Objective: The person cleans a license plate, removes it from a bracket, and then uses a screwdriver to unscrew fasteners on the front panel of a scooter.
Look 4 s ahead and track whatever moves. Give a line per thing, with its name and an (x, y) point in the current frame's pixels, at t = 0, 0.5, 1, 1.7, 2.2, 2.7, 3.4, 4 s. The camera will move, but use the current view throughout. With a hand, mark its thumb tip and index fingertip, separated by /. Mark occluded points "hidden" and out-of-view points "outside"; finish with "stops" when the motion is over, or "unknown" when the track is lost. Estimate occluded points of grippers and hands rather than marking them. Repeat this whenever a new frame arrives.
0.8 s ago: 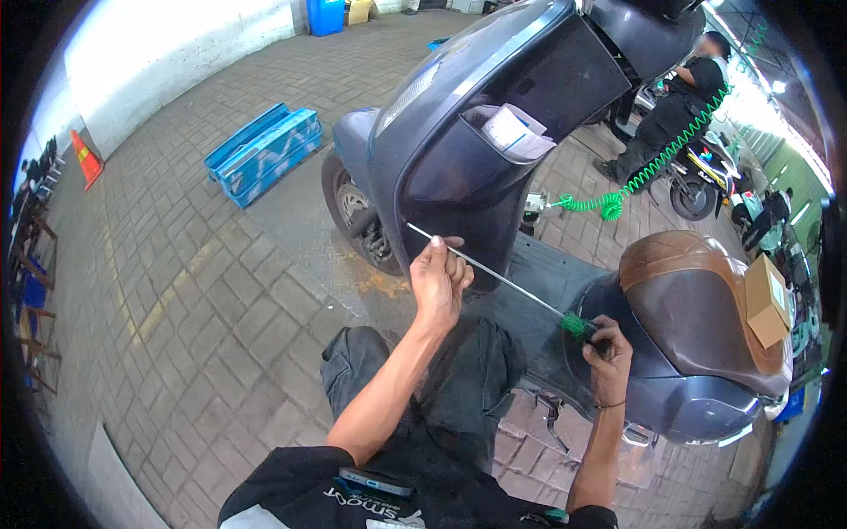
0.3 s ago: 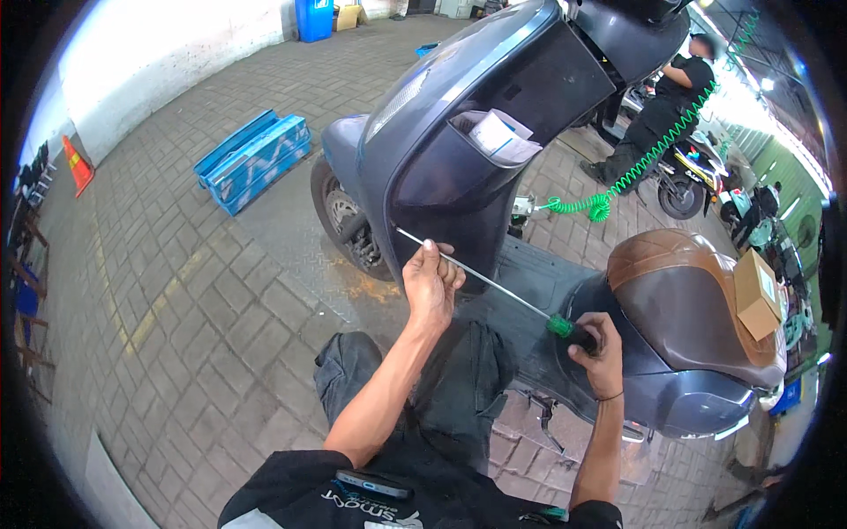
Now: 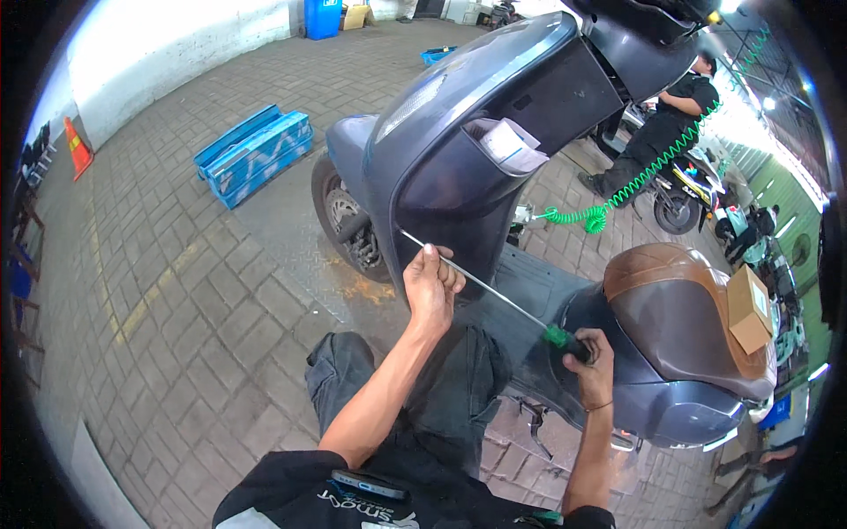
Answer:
long screwdriver with green and black handle: (499, 295) (495, 296) (509, 304) (493, 299) (487, 291) (488, 286) (537, 347) (564, 367)
left hand: (428, 241)/(449, 253) (421, 240)/(444, 251) (433, 246)/(450, 257) (416, 240)/(437, 253) (415, 243)/(440, 246) (395, 250)/(420, 254) (362, 308)/(374, 307) (311, 324)/(322, 321)
right hand: (569, 346)/(571, 342) (569, 359)/(576, 343) (586, 351)/(576, 352) (546, 343)/(551, 324) (503, 310)/(508, 301) (490, 295)/(503, 291) (527, 335)/(531, 335) (534, 365)/(534, 372)

